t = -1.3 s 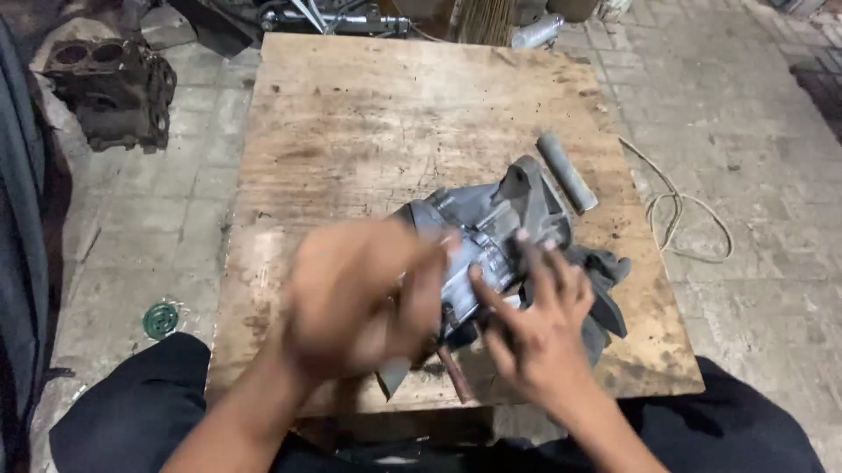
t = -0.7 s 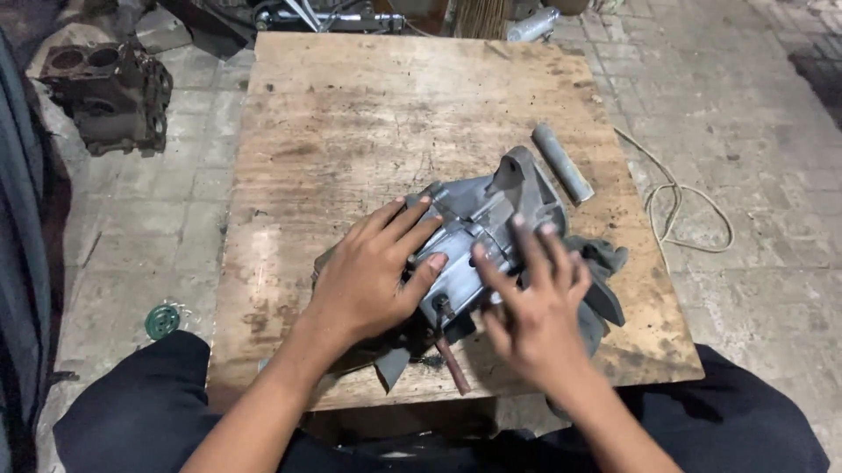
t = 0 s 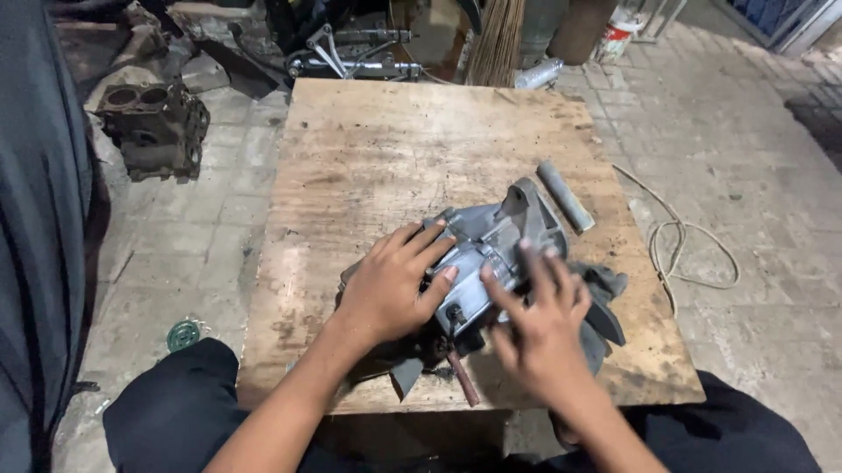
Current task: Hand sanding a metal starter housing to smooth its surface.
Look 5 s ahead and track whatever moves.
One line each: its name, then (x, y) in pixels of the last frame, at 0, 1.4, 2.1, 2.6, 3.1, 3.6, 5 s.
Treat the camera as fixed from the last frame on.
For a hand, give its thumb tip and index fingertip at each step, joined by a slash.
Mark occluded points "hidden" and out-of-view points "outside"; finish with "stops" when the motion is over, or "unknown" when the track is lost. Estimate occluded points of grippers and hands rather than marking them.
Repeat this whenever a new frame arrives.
grey metal starter motor: (464, 272) (466, 263) (464, 266) (465, 267) (465, 267) (464, 265) (482, 267)
small scrap of sandpaper: hidden (461, 294) (461, 298) (494, 266) (461, 297) (494, 265) hidden
right hand: (494, 321)/(495, 267) (492, 333)/(471, 289) (479, 347)/(467, 292) (513, 316)/(490, 270) (489, 335)/(471, 288) (504, 319)/(487, 275) (505, 311)/(505, 271)

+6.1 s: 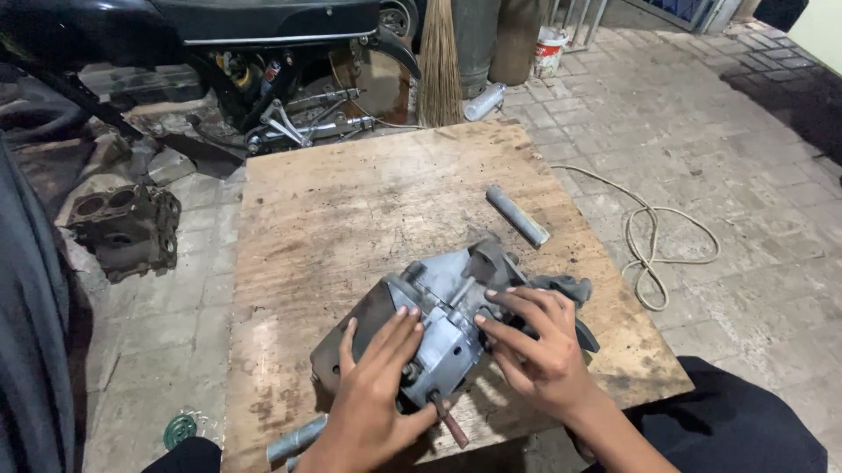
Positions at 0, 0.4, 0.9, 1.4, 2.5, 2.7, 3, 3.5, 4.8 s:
left hand: (443, 404)/(419, 324) (441, 409)/(416, 321) (401, 322)/(360, 288) (411, 335)/(359, 290) stops
right hand: (491, 344)/(478, 320) (490, 343)/(473, 325) (481, 339)/(465, 312) (461, 360)/(449, 336) (481, 366)/(451, 334) (478, 372)/(445, 339) (475, 368)/(444, 314) (489, 383)/(444, 320) (501, 390)/(454, 328)

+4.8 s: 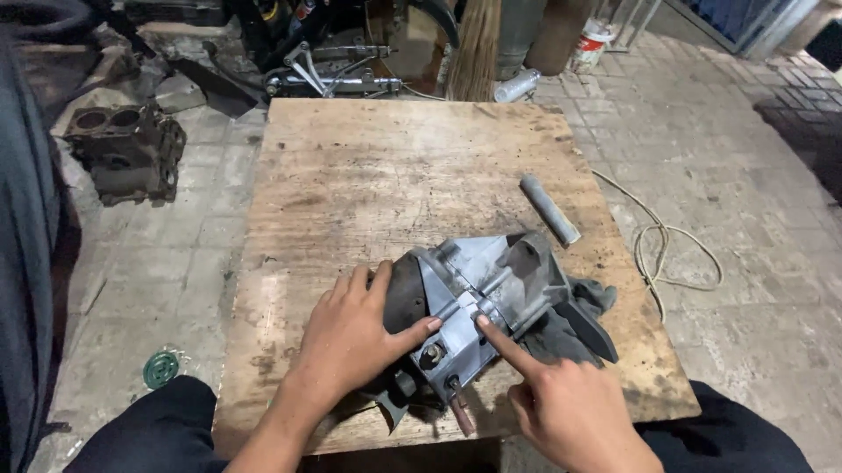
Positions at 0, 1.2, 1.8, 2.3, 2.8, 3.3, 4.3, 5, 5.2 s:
right hand: (521, 384)/(479, 313) (510, 378)/(478, 302) (509, 386)/(480, 316) (508, 384)/(475, 313) (509, 376)/(476, 312) (489, 401)/(455, 336) (495, 377)/(473, 308) (488, 387)/(450, 324) (491, 375)/(464, 311)

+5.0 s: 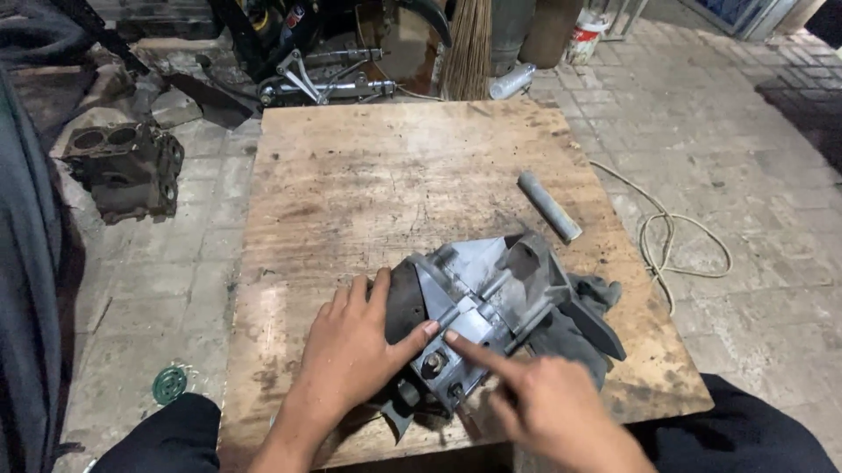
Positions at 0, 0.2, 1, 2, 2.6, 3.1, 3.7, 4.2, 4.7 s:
right hand: (491, 393)/(450, 330) (494, 381)/(463, 316) (495, 378)/(460, 317) (492, 401)/(449, 333) (484, 409)/(446, 348) (508, 378)/(475, 313) (494, 390)/(458, 329) (484, 404)/(451, 340) (488, 393)/(472, 316)

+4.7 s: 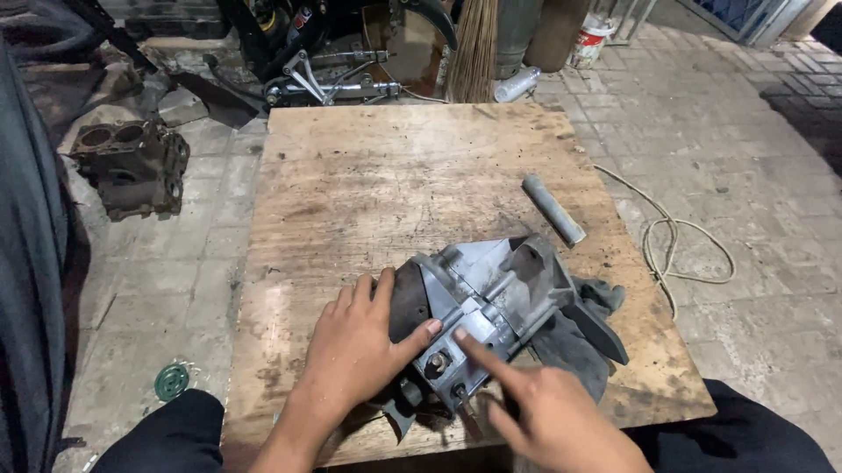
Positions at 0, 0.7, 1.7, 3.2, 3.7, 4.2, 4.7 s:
left hand: (436, 320)/(387, 268) (435, 322)/(386, 269) (434, 318)/(389, 267) (435, 319)/(388, 266) (437, 318)/(388, 266) (457, 354)/(433, 351) (458, 364)/(427, 360)
right hand: (490, 395)/(474, 319) (485, 407)/(454, 334) (482, 407)/(449, 337) (501, 408)/(452, 342) (505, 402)/(461, 332) (505, 392)/(468, 324) (511, 387)/(465, 330)

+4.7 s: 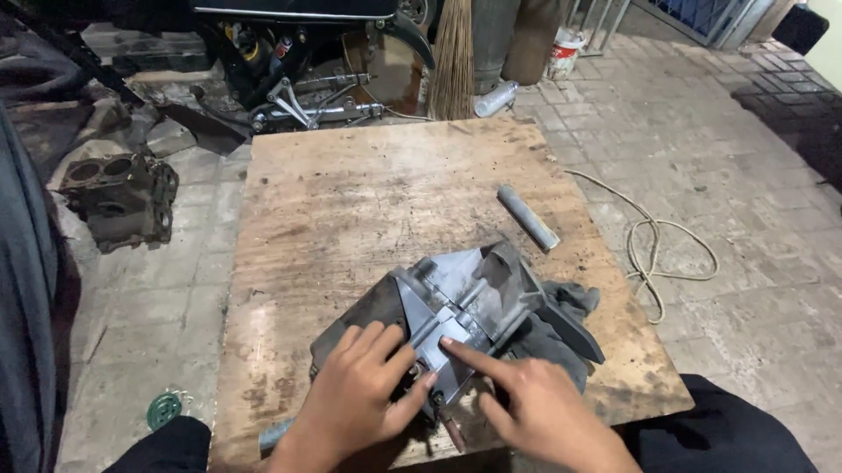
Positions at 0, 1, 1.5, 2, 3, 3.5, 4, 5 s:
small scrap of sandpaper: hidden hidden hidden hidden hidden hidden (458, 370) (457, 406)
left hand: (434, 373)/(405, 372) (461, 412)/(427, 369) (466, 408)/(422, 380) (466, 392)/(424, 374) (465, 391)/(427, 367) (466, 402)/(430, 368) (451, 404)/(448, 392) (454, 416)/(452, 403)
right hand: (488, 393)/(442, 340) (481, 402)/(442, 338) (485, 404)/(443, 341) (480, 404)/(443, 338) (472, 402)/(444, 337) (475, 395)/(444, 341) (483, 377)/(456, 356) (453, 405)/(456, 405)

